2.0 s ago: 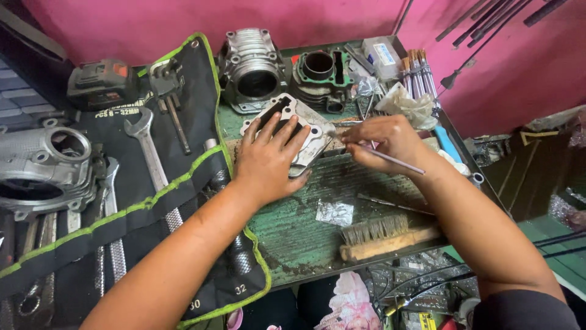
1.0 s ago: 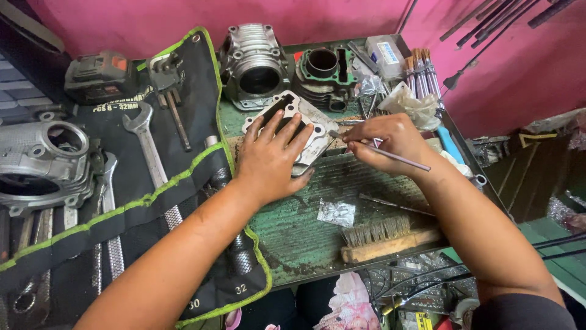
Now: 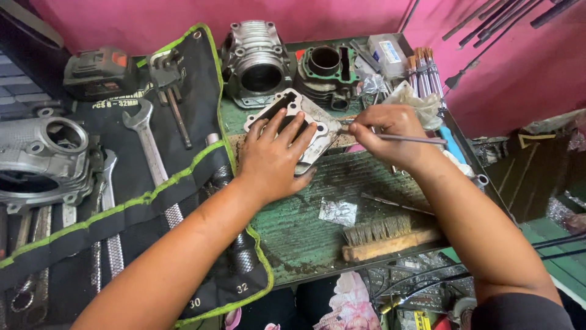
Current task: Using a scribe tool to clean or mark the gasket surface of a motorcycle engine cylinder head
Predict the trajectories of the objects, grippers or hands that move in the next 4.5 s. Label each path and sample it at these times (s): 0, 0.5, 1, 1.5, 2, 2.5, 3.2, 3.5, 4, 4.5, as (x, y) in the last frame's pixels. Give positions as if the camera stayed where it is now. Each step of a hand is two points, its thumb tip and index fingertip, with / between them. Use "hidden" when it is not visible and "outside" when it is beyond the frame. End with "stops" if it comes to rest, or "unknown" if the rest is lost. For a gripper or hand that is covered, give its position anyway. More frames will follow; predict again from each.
thin purple-handled scribe tool: (390, 138) (389, 138) (399, 120) (389, 122) (385, 118) (386, 117) (383, 110) (390, 111) (384, 117) (380, 112)
left hand: (312, 170)/(315, 126) (311, 170)/(316, 125) (312, 171)/(315, 125) (314, 169)/(315, 125) (314, 168)/(315, 124) (313, 169)/(315, 125) (315, 169)/(317, 126) (316, 169)/(324, 140) (315, 172)/(311, 127) (313, 172)/(312, 129)
right hand: (350, 127)/(353, 136) (347, 129)/(351, 141) (362, 107)/(359, 123) (345, 135)/(348, 125) (342, 131)/(343, 129) (340, 133)/(344, 135) (339, 133)/(343, 137) (340, 130)/(346, 135) (333, 135)/(339, 142) (338, 131)/(345, 136)

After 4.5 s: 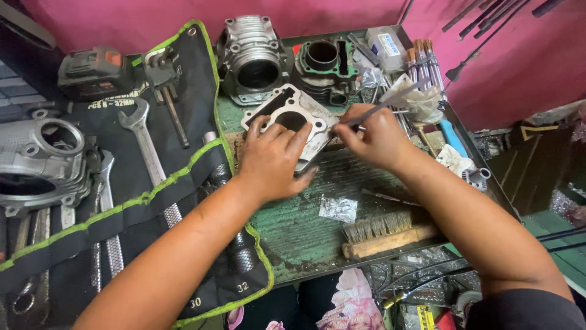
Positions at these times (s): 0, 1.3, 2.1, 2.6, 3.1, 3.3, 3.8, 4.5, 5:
thin purple-handled scribe tool: (378, 107) (379, 110) (382, 116) (382, 110) (388, 106) (384, 124) (382, 129) stops
left hand: (311, 169)/(309, 126) (319, 169)/(295, 147) stops
right hand: (336, 127)/(342, 132) (330, 136)/(340, 145) (332, 136)/(341, 143) (333, 129)/(341, 138) (341, 119)/(349, 127) (328, 140)/(338, 149) (331, 140)/(339, 148) (337, 135)/(344, 144) (333, 140)/(341, 148)

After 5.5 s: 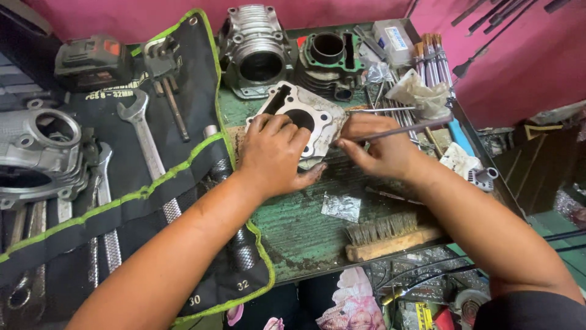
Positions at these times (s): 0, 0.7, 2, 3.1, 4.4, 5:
thin purple-handled scribe tool: (394, 132) (395, 121) (397, 122) (394, 122) (380, 134) (380, 140)
right hand: (336, 142)/(344, 150) (342, 130)/(350, 140) (343, 133)/(352, 143) (336, 137)/(342, 147) (325, 136)/(335, 141) (330, 129)/(338, 128)

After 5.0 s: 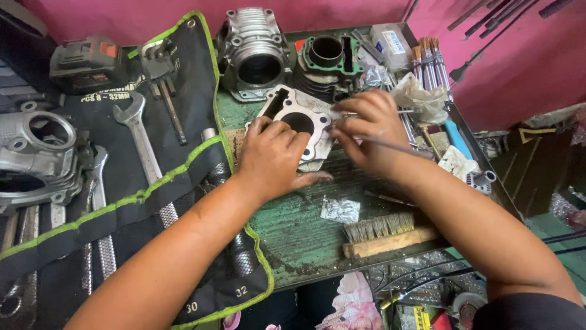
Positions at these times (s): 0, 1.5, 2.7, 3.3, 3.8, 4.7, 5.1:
thin purple-handled scribe tool: (380, 143) (378, 140) (379, 133) (379, 137) (374, 133) (377, 130) (387, 124)

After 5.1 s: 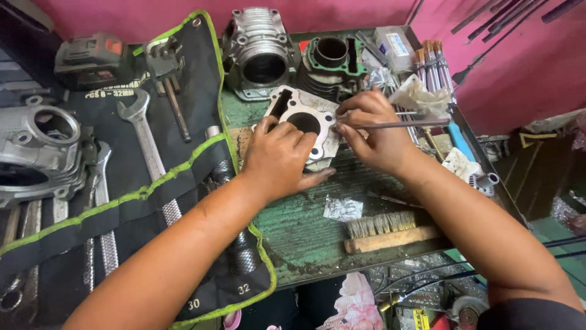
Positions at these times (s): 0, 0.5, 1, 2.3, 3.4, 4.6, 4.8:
thin purple-handled scribe tool: (392, 125) (400, 108) (398, 121) (396, 126) (400, 120) (398, 124) (394, 131)
left hand: (334, 170)/(310, 142) (330, 169)/(307, 145) (328, 167)/(306, 146) stops
right hand: (337, 126)/(343, 131) (352, 111)/(357, 117) (344, 129)/(351, 134) (343, 128)/(350, 133) (351, 122)/(357, 129) (346, 127)/(351, 133) (343, 129)/(350, 135)

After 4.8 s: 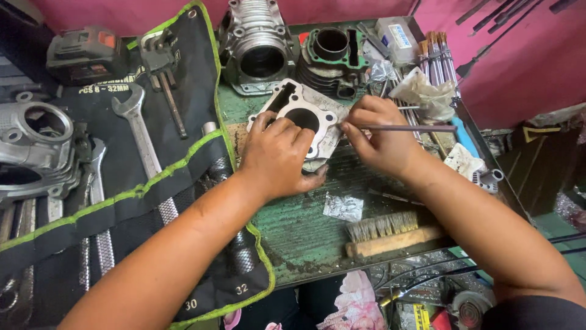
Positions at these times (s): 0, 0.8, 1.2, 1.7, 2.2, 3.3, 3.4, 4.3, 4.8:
thin purple-handled scribe tool: (396, 127) (398, 127) (401, 115) (400, 128) (400, 127) (407, 131) (407, 125) (409, 119) (409, 131)
right hand: (343, 125)/(350, 131) (339, 129)/(346, 139) (348, 120)/(357, 128) (341, 133)/(353, 144) (340, 131)/(351, 141) (344, 138)/(356, 149) (345, 136)/(355, 144) (349, 126)/(362, 137) (345, 138)/(355, 146)

